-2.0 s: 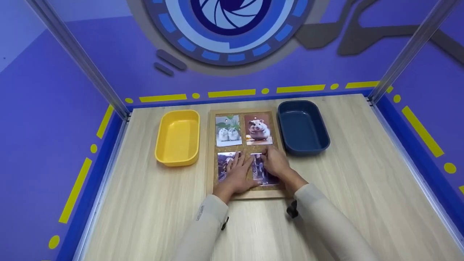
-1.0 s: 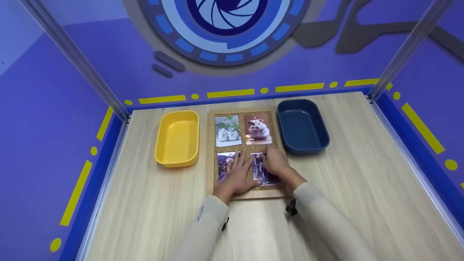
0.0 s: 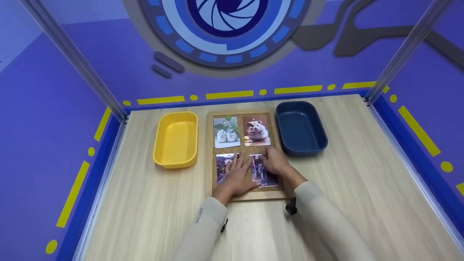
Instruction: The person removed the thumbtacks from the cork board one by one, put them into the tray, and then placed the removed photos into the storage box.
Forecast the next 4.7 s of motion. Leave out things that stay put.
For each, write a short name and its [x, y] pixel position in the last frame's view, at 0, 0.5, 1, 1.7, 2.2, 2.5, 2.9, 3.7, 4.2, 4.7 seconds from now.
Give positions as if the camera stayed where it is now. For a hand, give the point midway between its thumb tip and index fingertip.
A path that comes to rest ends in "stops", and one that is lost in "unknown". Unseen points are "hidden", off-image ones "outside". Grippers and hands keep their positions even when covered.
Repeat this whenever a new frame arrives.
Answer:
small silver thumbtack: [262, 157] [261, 157] [261, 157] [262, 157] [267, 151] [280, 137] [296, 132] [298, 142] stops
right hand: [265, 160] [264, 161] [264, 162] [264, 161] [270, 155] [285, 140] [299, 135] [303, 144] [304, 145] [295, 134]

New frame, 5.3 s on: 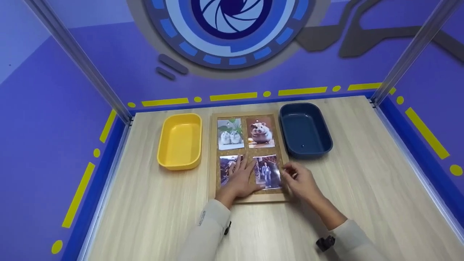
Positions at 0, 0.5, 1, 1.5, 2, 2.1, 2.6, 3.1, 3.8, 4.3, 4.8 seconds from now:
left hand: [263, 174] [262, 175] [261, 174] [240, 168] [172, 160] [165, 160] stops
right hand: [284, 173] [278, 180] [274, 180] [273, 181] [275, 179] [275, 178] [275, 179] [274, 177] [270, 173] stops

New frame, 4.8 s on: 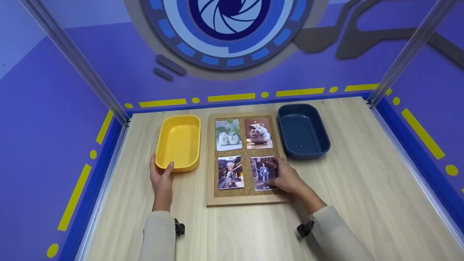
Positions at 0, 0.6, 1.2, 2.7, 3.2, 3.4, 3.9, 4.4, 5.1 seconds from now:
photo of a person in blue on a dark street: [265, 173] [264, 173] [265, 173] [261, 163] [267, 165] [268, 165] [269, 163] [256, 155] [225, 153]
right hand: [271, 173] [271, 172] [271, 167] [275, 166] [279, 162] [280, 162] [281, 161] [269, 154] [237, 150]

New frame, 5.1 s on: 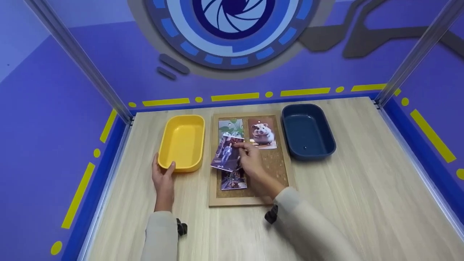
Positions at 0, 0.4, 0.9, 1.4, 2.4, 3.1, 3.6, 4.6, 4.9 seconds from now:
photo of a person in blue on a dark street: [228, 153] [212, 152] [198, 149] [195, 149] [186, 151] stops
left hand: [168, 160] [168, 160] [168, 160] [167, 160] [168, 160] [168, 160] [168, 160] [162, 164] [183, 164]
right hand: [240, 150] [224, 148] [210, 148] [203, 148] [224, 151] [259, 159] [259, 163] stops

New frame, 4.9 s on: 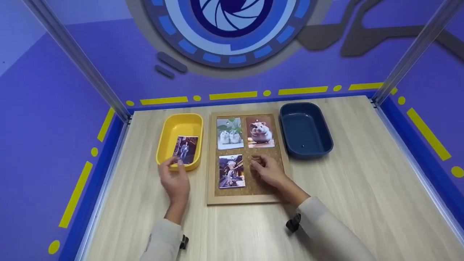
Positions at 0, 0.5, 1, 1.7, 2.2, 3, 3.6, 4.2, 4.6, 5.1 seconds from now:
left hand: [181, 162] [229, 170] stops
right hand: [254, 162] [246, 163] [242, 166] [238, 163] [235, 162] [233, 162] [235, 161] stops

